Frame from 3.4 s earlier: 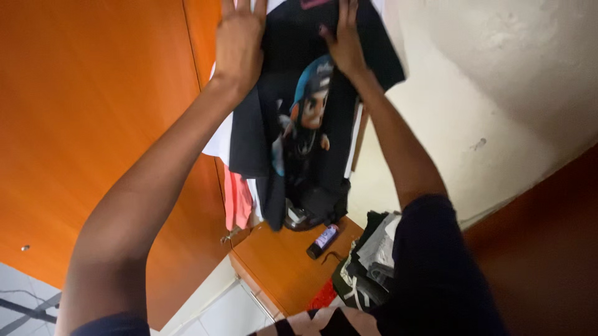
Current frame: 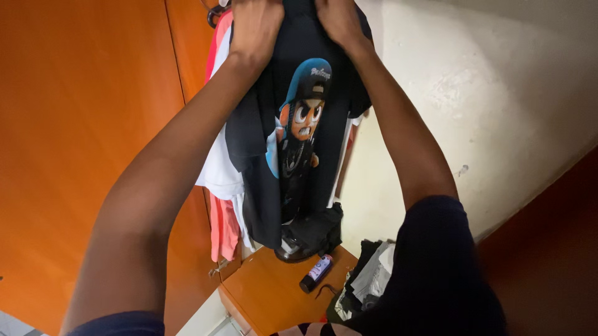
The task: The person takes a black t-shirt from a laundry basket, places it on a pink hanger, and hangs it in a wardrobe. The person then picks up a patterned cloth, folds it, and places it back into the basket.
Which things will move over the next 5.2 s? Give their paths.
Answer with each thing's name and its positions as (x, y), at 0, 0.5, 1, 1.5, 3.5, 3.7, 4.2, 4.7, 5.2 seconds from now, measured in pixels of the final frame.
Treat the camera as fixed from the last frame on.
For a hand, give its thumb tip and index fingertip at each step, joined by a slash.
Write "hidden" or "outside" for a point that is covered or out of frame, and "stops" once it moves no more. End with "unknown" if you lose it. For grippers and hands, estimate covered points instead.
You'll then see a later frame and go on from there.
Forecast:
black t-shirt with cartoon print: (299, 117) (302, 116) (304, 116) (304, 118) (307, 131) (311, 120) (303, 128) (314, 127) (320, 130)
left hand: (266, 11)/(269, 6) (268, 17)/outside (254, 72)/(265, 58) (330, 139)/(337, 129) (253, 109)/(266, 65) (256, 127)/(258, 95) (255, 178)/(218, 174) (260, 208)/(251, 209) (289, 224)/(303, 207)
right hand: outside/(320, 2) outside unknown

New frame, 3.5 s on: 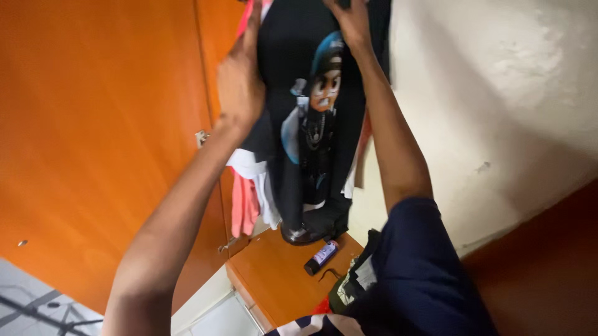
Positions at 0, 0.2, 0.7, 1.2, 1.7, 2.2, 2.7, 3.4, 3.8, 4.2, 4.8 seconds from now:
black t-shirt with cartoon print: (316, 95) (324, 82) (320, 90) (333, 89) (337, 94) (341, 83) (341, 83) (341, 83) hidden hidden hidden
left hand: (246, 67)/(257, 10) (250, 88)/(251, 50) (250, 145)/(208, 138) (264, 174)/(256, 174) (293, 193)/(308, 178) (271, 252)/(267, 243) outside outside unknown

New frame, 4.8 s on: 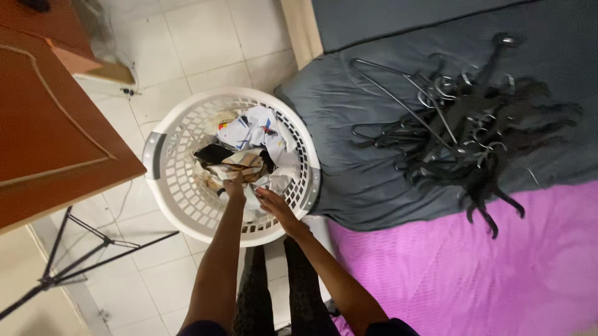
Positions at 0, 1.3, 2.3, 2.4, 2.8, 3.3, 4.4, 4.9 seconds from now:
orange and white plaid shirt: (239, 166) (270, 332) outside outside outside outside hidden outside
left hand: (231, 153)/(237, 155) outside unknown
right hand: (263, 198)/(259, 187) outside unknown

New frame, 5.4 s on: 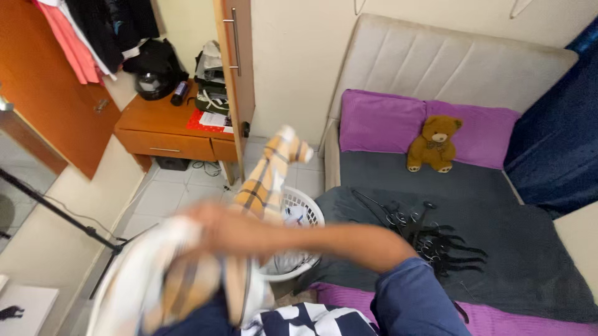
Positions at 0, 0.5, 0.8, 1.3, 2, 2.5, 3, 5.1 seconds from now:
orange and white plaid shirt: (224, 247) (255, 169) (262, 173) (271, 189) (288, 153) (270, 192) (263, 159) hidden
left hand: (276, 141)/(280, 119) (256, 161)/(262, 135) (256, 198)/(256, 172) (234, 202)/(245, 188) (211, 183)/(225, 170) (268, 167)/(272, 147) (262, 154)/(271, 134) (271, 146)/(268, 118)
right hand: (196, 259)/(185, 245) (305, 91)/(311, 90) (290, 79)/(294, 81) (314, 63)/(315, 59) (324, 69)/(321, 74) (242, 167)/(239, 155) (226, 225)/(218, 203) unknown

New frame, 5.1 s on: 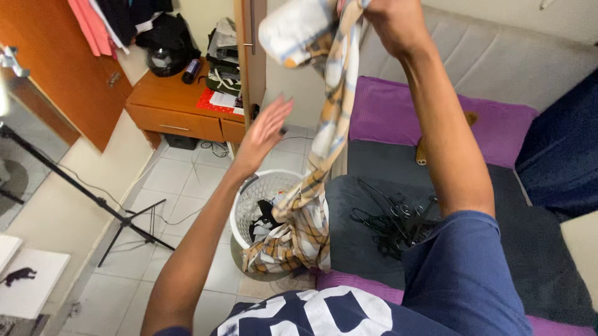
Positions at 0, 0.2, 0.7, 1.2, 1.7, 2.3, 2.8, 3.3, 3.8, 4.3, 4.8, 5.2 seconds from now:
orange and white plaid shirt: hidden (304, 184) (306, 182) (302, 176) (271, 168) (250, 150) (279, 141) (304, 142) (305, 148) (308, 154) (306, 151) (297, 148)
left hand: (282, 138)/(281, 108) (311, 100)/(287, 53) (331, 78)/(342, 62) (310, 105)/(307, 97) (271, 109)/(266, 105) (264, 104)/(263, 96) (294, 103)/(295, 99) (322, 107)/(325, 99) (317, 108)/(323, 99) (325, 112)/(329, 108) (324, 112)/(325, 100) (315, 109)/(316, 103)

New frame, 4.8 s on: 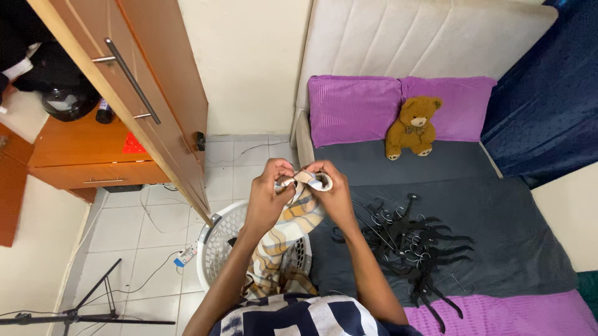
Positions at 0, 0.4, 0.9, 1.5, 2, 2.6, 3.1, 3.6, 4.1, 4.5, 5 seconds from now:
orange and white plaid shirt: (280, 241) (269, 238) (267, 242) (266, 236) (264, 231) (263, 236) (263, 233) (257, 220) (263, 221) stops
left hand: (292, 184)/(289, 168) (278, 178)/(278, 169) (277, 182)/(278, 171) (277, 176)/(277, 166) (280, 179)/(287, 173) (276, 187)/(276, 166) (261, 190)/(260, 183) (271, 140)/(275, 133) (282, 141)/(287, 133) (282, 145)/(288, 140) (285, 151)/(290, 144)
right hand: (306, 181)/(310, 169) (292, 179)/(289, 161) (295, 177)/(292, 159) (296, 174)/(299, 161) (296, 167)/(303, 159) (293, 174)/(294, 165) (302, 189)/(292, 179) (317, 152)/(308, 143) (308, 140)/(300, 134) (300, 147)/(296, 139) (306, 162)/(303, 152)

